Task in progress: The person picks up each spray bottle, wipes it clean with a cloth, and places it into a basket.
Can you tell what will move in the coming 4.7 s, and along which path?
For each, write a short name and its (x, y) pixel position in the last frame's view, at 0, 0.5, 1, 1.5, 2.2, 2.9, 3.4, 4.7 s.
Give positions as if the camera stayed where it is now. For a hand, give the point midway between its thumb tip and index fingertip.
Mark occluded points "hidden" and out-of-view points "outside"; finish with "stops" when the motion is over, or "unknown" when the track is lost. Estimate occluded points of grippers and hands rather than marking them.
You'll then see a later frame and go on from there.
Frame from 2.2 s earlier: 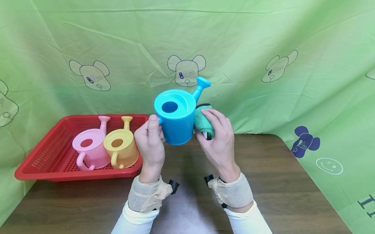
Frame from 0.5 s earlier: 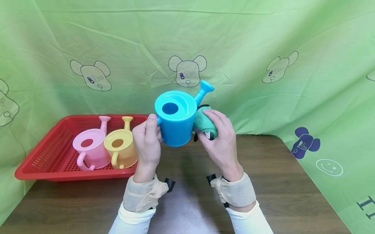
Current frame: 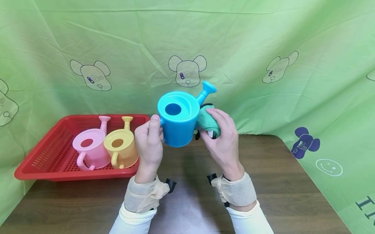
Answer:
blue watering can: (179, 120) (182, 121) (183, 122) (175, 121) (178, 128) (179, 130) (177, 129) (160, 116)
green cloth with black trim: (207, 120) (213, 118) (216, 117) (217, 117) (227, 119) (213, 107) (210, 108) (199, 122)
left hand: (159, 129) (163, 130) (163, 130) (152, 125) (147, 126) (148, 124) (146, 123) (131, 123)
right hand: (208, 119) (214, 115) (218, 113) (220, 113) (229, 111) (224, 118) (218, 119) (203, 124)

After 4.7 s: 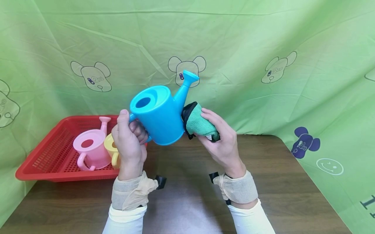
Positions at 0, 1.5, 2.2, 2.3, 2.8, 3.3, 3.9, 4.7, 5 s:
blue watering can: (159, 116) (165, 124) (166, 129) (164, 129) (162, 129) (154, 122) (148, 116) (154, 111) (160, 112)
green cloth with black trim: (199, 122) (219, 111) (219, 112) (219, 112) (218, 112) (214, 114) (198, 121) (198, 120) (203, 117)
left hand: (131, 123) (141, 127) (139, 130) (138, 130) (135, 129) (127, 126) (116, 123) (135, 127) (140, 126)
right hand: (203, 123) (224, 111) unknown

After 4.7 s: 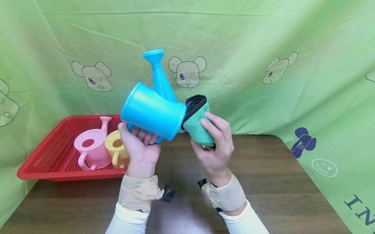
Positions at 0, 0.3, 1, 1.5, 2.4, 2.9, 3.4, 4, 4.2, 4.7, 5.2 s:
blue watering can: (154, 112) (160, 113) (159, 113) (155, 113) (147, 110) (149, 111) (153, 112) (156, 114) (155, 115) (164, 120) (173, 126)
green cloth with black trim: (198, 122) (203, 119) (202, 120) (197, 122) (185, 132) (189, 129) (204, 121) (196, 122) (193, 126) (199, 126) (207, 122)
left hand: (135, 127) (140, 127) (138, 127) (137, 129) (127, 129) (127, 129) (127, 126) (145, 126) (153, 129) (163, 135) (174, 141)
right hand: (202, 127) (207, 122) (206, 121) (200, 123) (186, 134) (191, 130) (209, 122) (199, 125) (194, 128) (201, 126) (208, 121)

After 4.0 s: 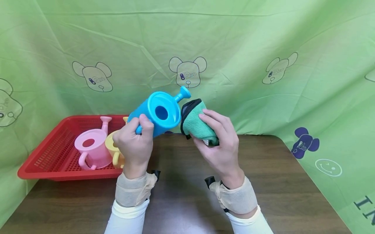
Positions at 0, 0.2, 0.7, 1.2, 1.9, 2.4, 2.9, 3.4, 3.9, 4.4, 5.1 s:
blue watering can: (157, 114) (155, 115) (165, 119) (173, 125) (171, 124) (169, 125) (162, 131) (176, 161) (182, 162) (183, 163) (194, 185)
green cloth with black trim: (197, 122) (193, 126) (199, 126) (207, 121) (198, 126) (206, 129) (236, 116) (210, 127) (209, 130) (213, 137) (212, 141)
left hand: (146, 126) (153, 129) (164, 135) (175, 141) (173, 137) (158, 129) (133, 134) (147, 150) (158, 148) (159, 148) (175, 163)
right hand: (200, 125) (195, 127) (201, 126) (208, 120) (200, 129) (210, 132) (238, 114) (213, 128) (212, 133) (219, 141) (217, 145)

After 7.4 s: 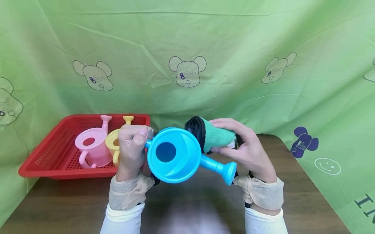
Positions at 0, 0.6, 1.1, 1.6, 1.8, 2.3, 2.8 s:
blue watering can: (175, 155) (105, 111) (57, 122) (47, 137) (53, 141) (63, 148) hidden
green cloth with black trim: (211, 135) (205, 135) (203, 141) (225, 147) (232, 148) (229, 151) hidden
left hand: (147, 140) (72, 122) (22, 131) (17, 142) (26, 143) (43, 149) unknown
right hand: (217, 138) (208, 135) (207, 141) (229, 145) (236, 147) (234, 148) unknown

